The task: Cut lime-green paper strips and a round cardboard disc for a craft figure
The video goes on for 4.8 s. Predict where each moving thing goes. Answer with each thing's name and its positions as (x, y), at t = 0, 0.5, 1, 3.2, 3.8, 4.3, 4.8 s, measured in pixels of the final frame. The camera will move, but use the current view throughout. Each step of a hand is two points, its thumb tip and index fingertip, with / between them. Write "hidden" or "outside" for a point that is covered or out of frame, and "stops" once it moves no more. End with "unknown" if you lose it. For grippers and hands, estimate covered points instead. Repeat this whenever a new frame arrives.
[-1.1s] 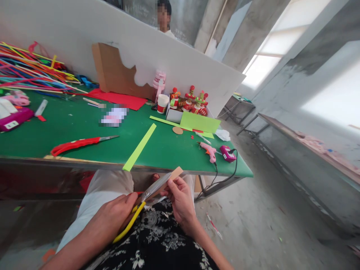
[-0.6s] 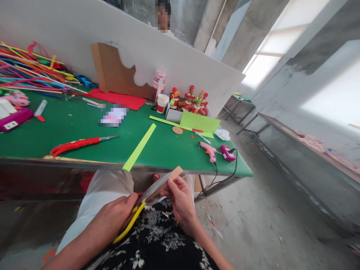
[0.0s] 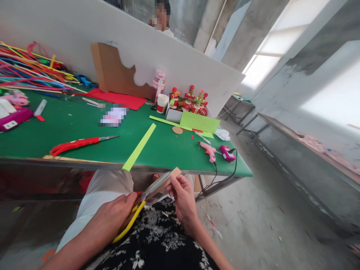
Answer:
scissors with yellow and red handles: (142, 200) (145, 198) (145, 198) (134, 176) (128, 183) stops
tan cardboard strip: (166, 182) (166, 182) (166, 182) (178, 172) (169, 175) (163, 175) (162, 177)
left hand: (133, 208)/(137, 204) (135, 206)/(140, 199) (135, 206)/(141, 201) (143, 188)/(142, 178) (147, 193)/(140, 188) (147, 196)/(136, 192) (147, 196)/(136, 190)
right hand: (171, 176)/(170, 180) (167, 177)/(167, 185) (166, 177)/(166, 184) (211, 144)/(212, 149) (193, 147)/(195, 151) (196, 148)/(197, 151) (152, 187)/(151, 190)

